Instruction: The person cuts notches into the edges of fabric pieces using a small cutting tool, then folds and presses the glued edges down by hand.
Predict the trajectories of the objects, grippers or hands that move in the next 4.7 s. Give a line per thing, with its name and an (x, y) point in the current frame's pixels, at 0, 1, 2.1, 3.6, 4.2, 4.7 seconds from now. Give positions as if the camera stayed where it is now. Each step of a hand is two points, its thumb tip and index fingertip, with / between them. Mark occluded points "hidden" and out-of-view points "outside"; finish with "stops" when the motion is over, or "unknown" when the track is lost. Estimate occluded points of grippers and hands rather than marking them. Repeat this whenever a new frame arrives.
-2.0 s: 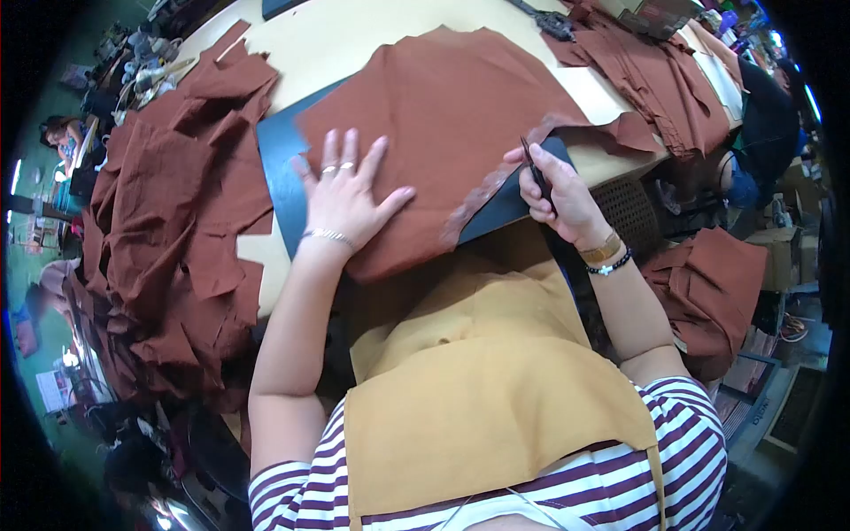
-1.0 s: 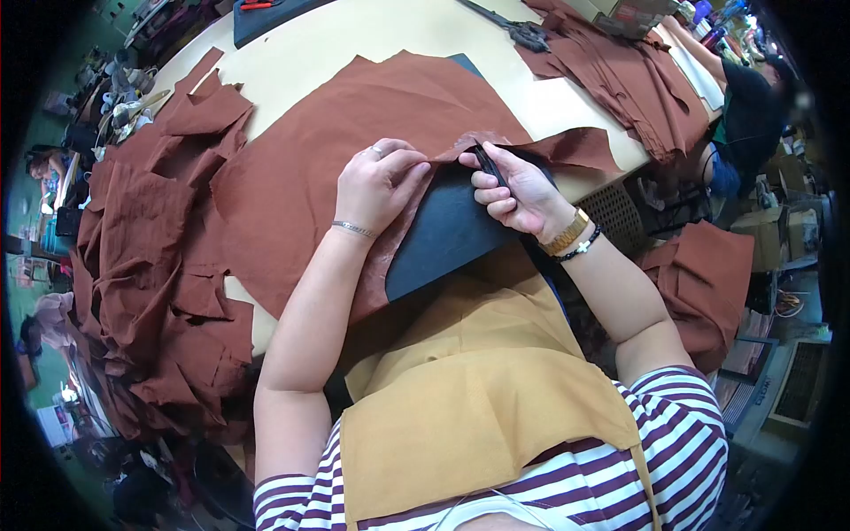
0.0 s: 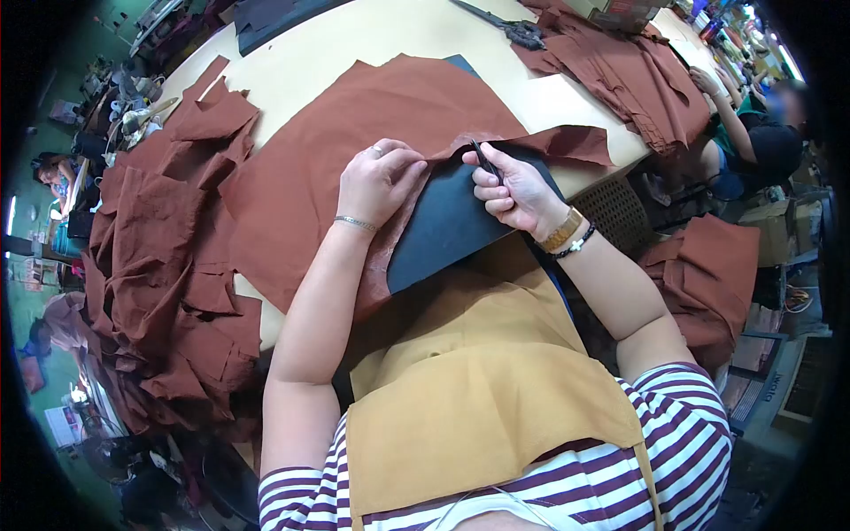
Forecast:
small black thread snips: (486, 162) (496, 159) (571, 123) stops
rust-brown fabric piece: (348, 133) hidden (308, 194) (309, 180) (297, 247) (306, 231)
right hand: (486, 142)/(466, 159) (478, 169)/(479, 157) (560, 197)/(569, 201) (436, 273)/(439, 245) (494, 182)/(467, 153) (452, 175)/(438, 168)

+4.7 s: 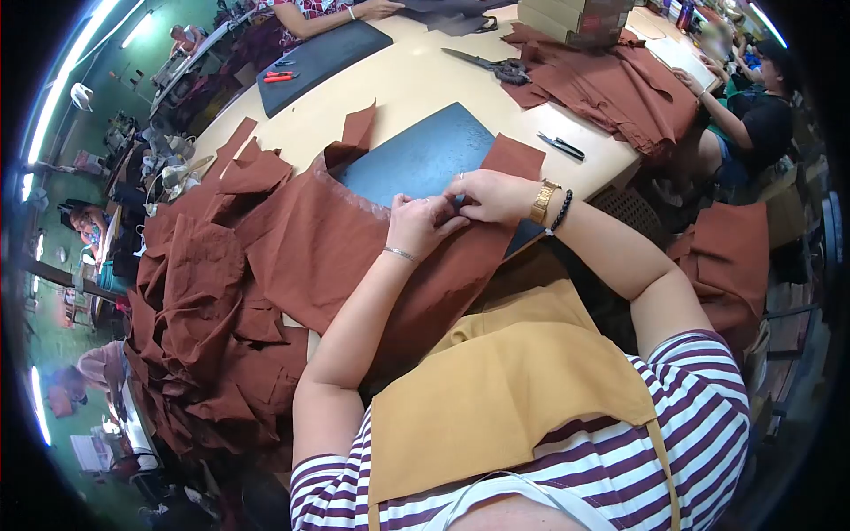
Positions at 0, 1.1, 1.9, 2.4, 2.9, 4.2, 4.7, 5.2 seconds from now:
rust-brown fabric piece: (345, 265) (378, 286) (379, 281) (359, 282) (410, 237) (430, 258) (444, 257) (433, 271)
left hand: (467, 223)/(447, 215) (400, 231)/(413, 229) (387, 222)/(400, 219) (359, 226)/(345, 210) (414, 282)/(380, 238) (375, 233)/(379, 225) (402, 231)/(402, 223) (381, 254)/(373, 253)
right hand: (463, 208)/(450, 203) (460, 237)/(447, 223) (444, 240)/(423, 222) (484, 243)/(483, 223) (459, 164)/(455, 136) (430, 192)/(403, 187) (419, 211)/(403, 200) (428, 223)/(405, 217)

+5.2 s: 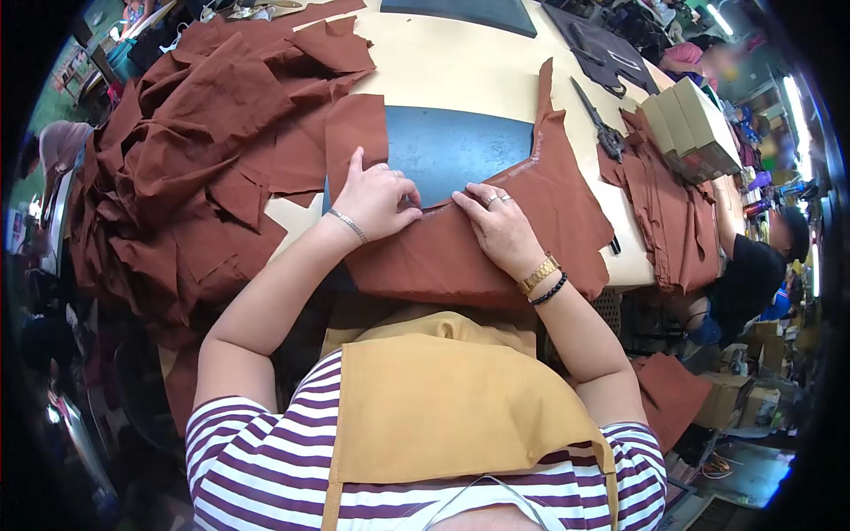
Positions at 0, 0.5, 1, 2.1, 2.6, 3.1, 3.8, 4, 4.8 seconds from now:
rust-brown fabric piece: (452, 259) (441, 258) (429, 260) (458, 240) (201, 290) (127, 449) hidden hidden hidden
rust-brown fabric piece: hidden hidden hidden hidden hidden hidden hidden (258, 107) (428, 126)
left hand: (415, 211)/(407, 203) (396, 209)/(401, 205) (374, 200)/(389, 203) (342, 264)/(311, 250) (60, 327)/(65, 303) unknown
right hand: (476, 215)/(461, 194) (459, 226)/(442, 201) (448, 229)/(423, 204) (412, 273)/(407, 231) (476, 202)/(477, 180) (473, 202)/(473, 183) (473, 208)/(477, 190) (473, 208)/(478, 190) (522, 173)/(526, 160)

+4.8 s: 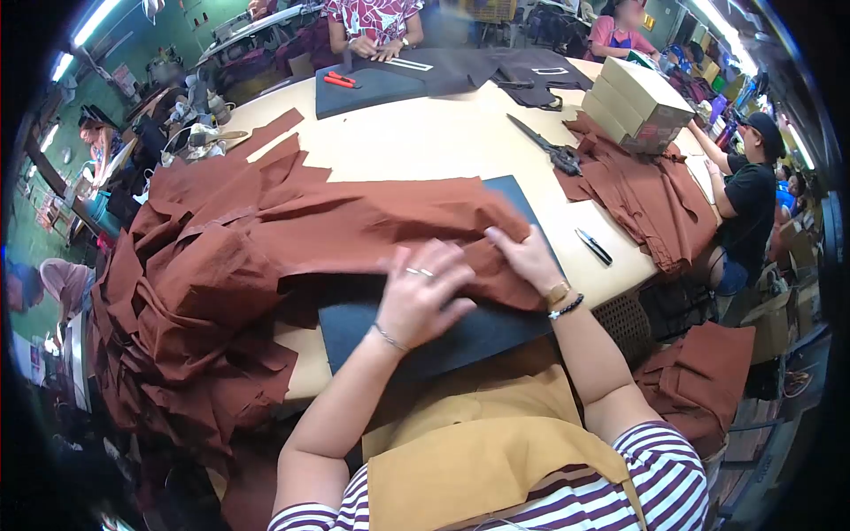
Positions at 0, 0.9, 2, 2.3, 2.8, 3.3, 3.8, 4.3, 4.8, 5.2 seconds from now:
small black thread snips: (594, 247) (589, 227) (471, 210) (433, 303) (465, 280) (455, 279) (452, 271) (457, 272) (541, 251) (582, 241)
rust-brown fabric piece: (385, 228) (447, 242) (452, 202) (461, 210) (468, 198) (463, 197) (460, 195) (458, 194) (459, 225) (443, 223)
left hand: (467, 305)/(469, 271) (370, 342)/(347, 306) (395, 379)/(395, 362) (388, 291)/(371, 280) (406, 265)/(412, 262) (394, 262)/(397, 245) (392, 262)/(397, 245) (391, 262)/(395, 244) (360, 323)/(352, 292) (455, 273)/(447, 228)
right hand: (487, 234)/(488, 218) (592, 226)/(589, 220) (463, 219)/(469, 206) (427, 316)/(437, 304) (443, 294)/(456, 286) (444, 257)/(425, 275) (445, 250)/(428, 271) (449, 254)/(436, 275) (503, 280)/(502, 268) (573, 250)/(579, 241)

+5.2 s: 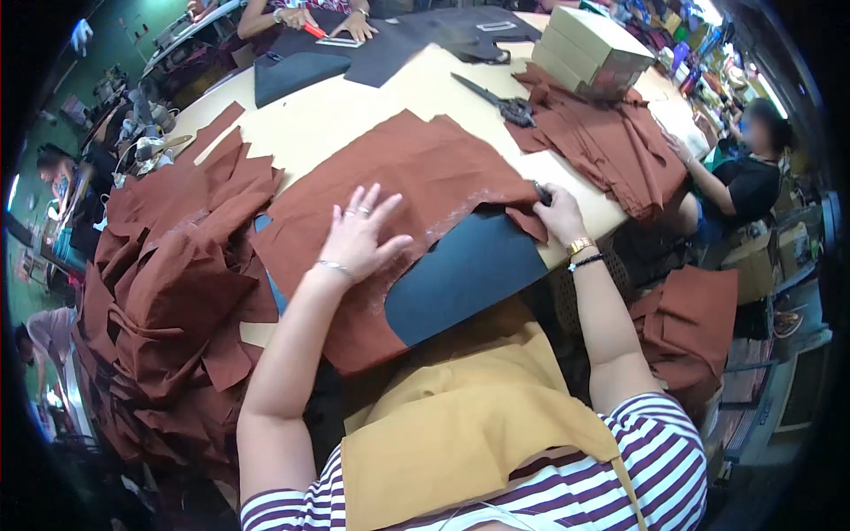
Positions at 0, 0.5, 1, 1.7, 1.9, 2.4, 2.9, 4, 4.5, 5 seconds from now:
small black thread snips: (542, 194) (496, 202) (433, 214) (432, 217) (429, 213) (486, 207) (551, 173) stops
rust-brown fabric piece: (392, 192) (341, 188) (338, 184) (332, 184) (332, 183) (331, 189) (366, 223) (391, 289) stops
left hand: (407, 243)/(393, 198) (369, 235)/(360, 215) (382, 213)/(378, 211) (381, 214)/(377, 215) (382, 213)/(378, 212) (359, 221)/(363, 214) (359, 149)/(308, 151) (449, 255)/(430, 223) (395, 225)/(407, 225) (383, 222)/(396, 224)
right hand: (534, 204)/(539, 194) (515, 147)/(512, 157) (427, 195)/(414, 214) (428, 197)/(416, 217) (424, 196)/(412, 214) (480, 177)/(463, 193) (449, 230)/(463, 193) (455, 233)/(441, 217) (461, 232)/(454, 228) (456, 244)/(440, 230)

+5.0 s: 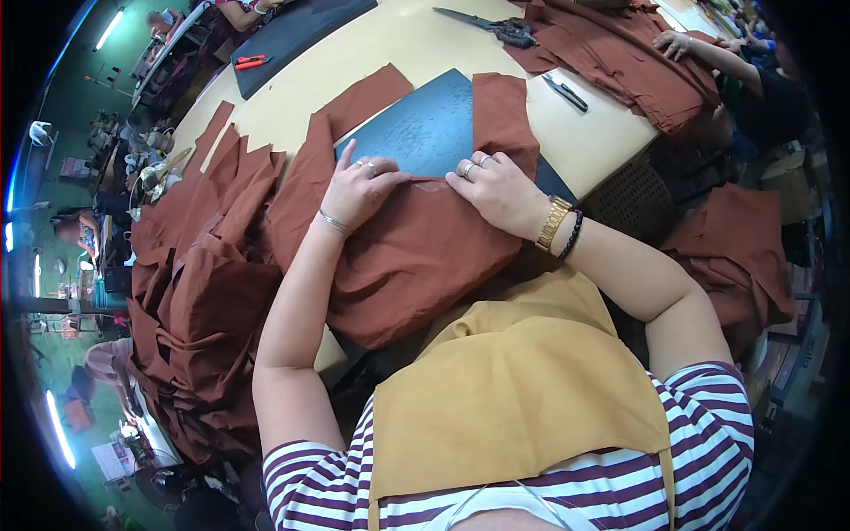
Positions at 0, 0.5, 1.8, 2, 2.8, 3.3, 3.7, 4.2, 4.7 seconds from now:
rust-brown fabric piece: (412, 246) (405, 249) (447, 223) (437, 225) (457, 215) (459, 217) (454, 224) (447, 241) (444, 257)
left hand: (390, 181)/(405, 179) (381, 177)/(395, 174) (406, 313)/(379, 277) (388, 306)/(346, 266) (393, 195)/(393, 183) (378, 221)/(382, 210) (376, 227)/(381, 214) (366, 229)/(373, 219) (354, 236)/(363, 230)
right hand: (470, 189)/(450, 176) (450, 188)/(424, 173) (466, 173)/(458, 137) (472, 165)/(460, 131) (435, 158)/(420, 132) (435, 160)/(412, 149) (429, 178)/(408, 166) (415, 200)/(393, 184) (407, 223)/(389, 207)

